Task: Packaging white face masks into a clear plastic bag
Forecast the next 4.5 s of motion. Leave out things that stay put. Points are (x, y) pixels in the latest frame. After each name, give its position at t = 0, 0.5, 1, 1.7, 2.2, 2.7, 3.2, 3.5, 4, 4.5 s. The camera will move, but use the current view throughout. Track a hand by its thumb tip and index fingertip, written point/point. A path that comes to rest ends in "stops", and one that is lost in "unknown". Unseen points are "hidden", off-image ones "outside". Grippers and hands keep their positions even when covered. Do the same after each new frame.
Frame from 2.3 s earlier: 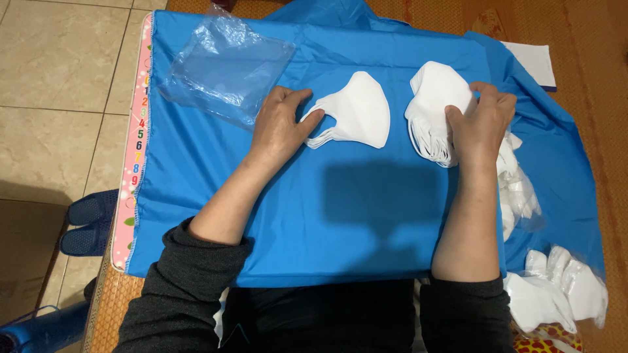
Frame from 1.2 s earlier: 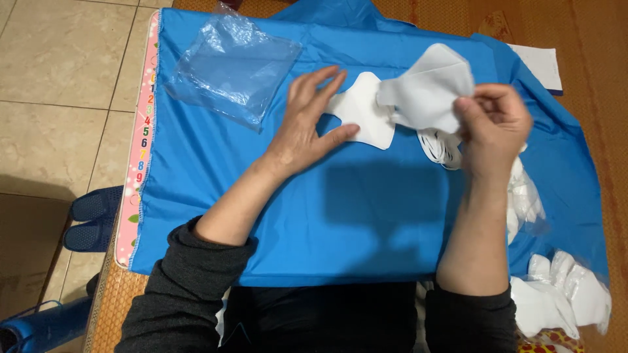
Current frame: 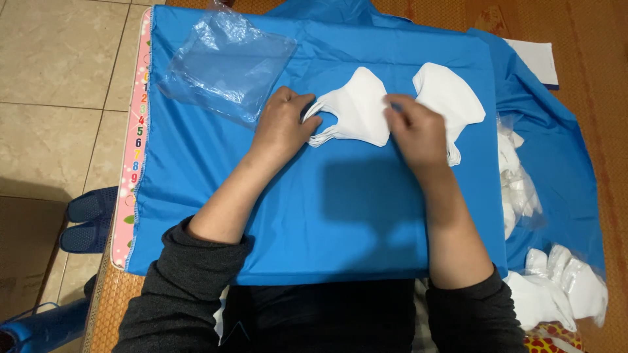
white face mask: (449, 96) (449, 96) (442, 97) (443, 95) (374, 86) (360, 104) stops
white face mask: hidden hidden hidden hidden (453, 96) (453, 96) (453, 96) (453, 96) (445, 99) (433, 84)
left hand: (317, 119)/(311, 95) (324, 107)/(311, 91) (324, 108)/(312, 90) (328, 105)/(315, 78) (333, 101)/(325, 64) (315, 117)/(316, 91) (318, 118)/(312, 94) (325, 108)/(314, 91) (325, 107)/(311, 89) (342, 113)/(327, 67)
right hand: (388, 112)/(387, 102) (455, 104)/(480, 83) (455, 107)/(480, 83) (475, 89)/(479, 87) (401, 104)/(416, 71) (389, 113)/(386, 94) (405, 103)/(402, 90) (459, 103)/(490, 77) (462, 107)/(475, 91) (462, 92)/(471, 89)

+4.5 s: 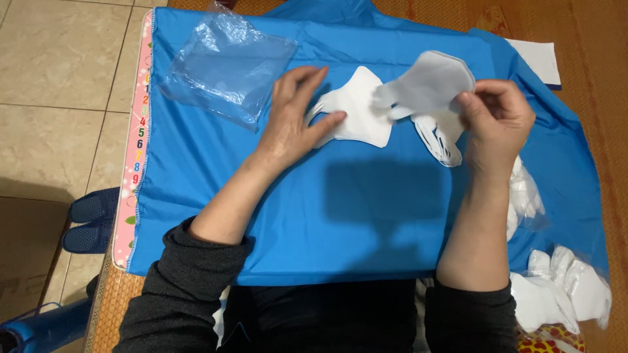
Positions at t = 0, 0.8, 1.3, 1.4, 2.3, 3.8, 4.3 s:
white face mask: (433, 86) (361, 104) (358, 106) (360, 106) (360, 106) hidden hidden
white face mask: hidden (451, 99) (451, 99) (451, 99) (445, 101) (384, 86) (359, 106)
left hand: (342, 115)/(327, 69) (314, 117)/(319, 93) (312, 123)/(317, 101) (315, 122)/(314, 99) (323, 108)/(313, 92) (336, 109)/(333, 70) (316, 118)/(317, 95)
right hand: (462, 93)/(471, 90) (392, 114)/(390, 93) (389, 117)/(380, 107) (393, 115)/(389, 101) (461, 110)/(479, 93) (413, 102)/(416, 76) (386, 119)/(385, 96)

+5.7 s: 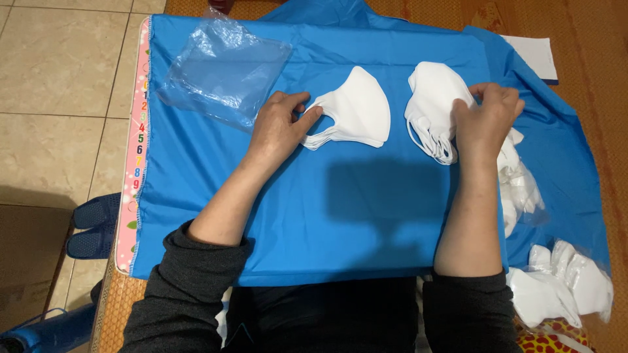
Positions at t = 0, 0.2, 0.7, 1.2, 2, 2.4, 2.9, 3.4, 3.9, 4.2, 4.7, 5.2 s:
white face mask: (439, 99) (438, 95) (436, 66) (365, 87) (354, 108) (356, 105) (356, 105) (356, 105) (356, 105) (356, 105) hidden hidden
white face mask: hidden hidden hidden (445, 98) (445, 98) (445, 98) (445, 98) (436, 99) (441, 92) (420, 85) (367, 85) (356, 103)
left hand: (319, 109)/(310, 94) (319, 108)/(310, 94) (330, 106)/(314, 66) (312, 97)/(309, 66) (308, 122)/(315, 100) (312, 122)/(311, 98) (322, 104)/(306, 93) (321, 102)/(305, 93) (320, 106)/(310, 92) (340, 117)/(329, 67) (311, 95)/(308, 65) (309, 116)/(312, 95)
right hand: (464, 105)/(472, 93) (472, 97)/(473, 96) (461, 84)/(469, 81) (398, 106)/(408, 73) (387, 120)/(376, 104) (398, 110)/(391, 94) (451, 108)/(475, 81) (447, 107)/(466, 91) (458, 96)/(465, 92) (440, 95)/(458, 72) (389, 104)/(392, 79) (379, 117)/(379, 99)

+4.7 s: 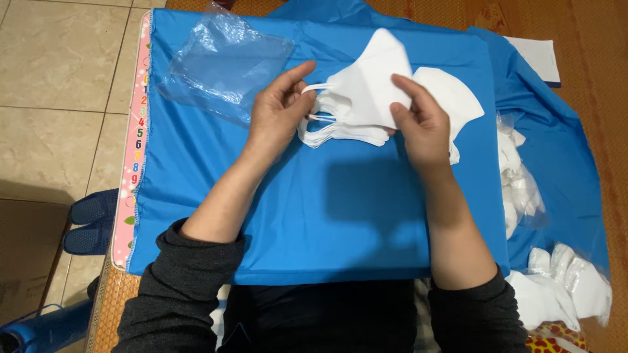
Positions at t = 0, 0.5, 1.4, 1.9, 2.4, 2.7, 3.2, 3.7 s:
white face mask: (372, 83) (359, 102) (360, 102) (360, 102) (360, 102) hidden hidden hidden
white face mask: (452, 98) (452, 98) (452, 98) (442, 99) (447, 75) (387, 78) (364, 93) (357, 102)
left hand: (314, 93)/(311, 63) (312, 115)/(315, 93) (322, 106)/(312, 90) (322, 105)/(311, 90) (323, 102)/(309, 80) (352, 128)/(335, 62) (313, 103)/(319, 82) (311, 120)/(324, 97)
right hand: (392, 103)/(396, 78) (382, 117)/(382, 99) (458, 106)/(483, 84) (471, 104)/(473, 98) (479, 80)/(487, 84) (415, 103)/(429, 77) (394, 112)/(395, 83) (385, 119)/(378, 101)

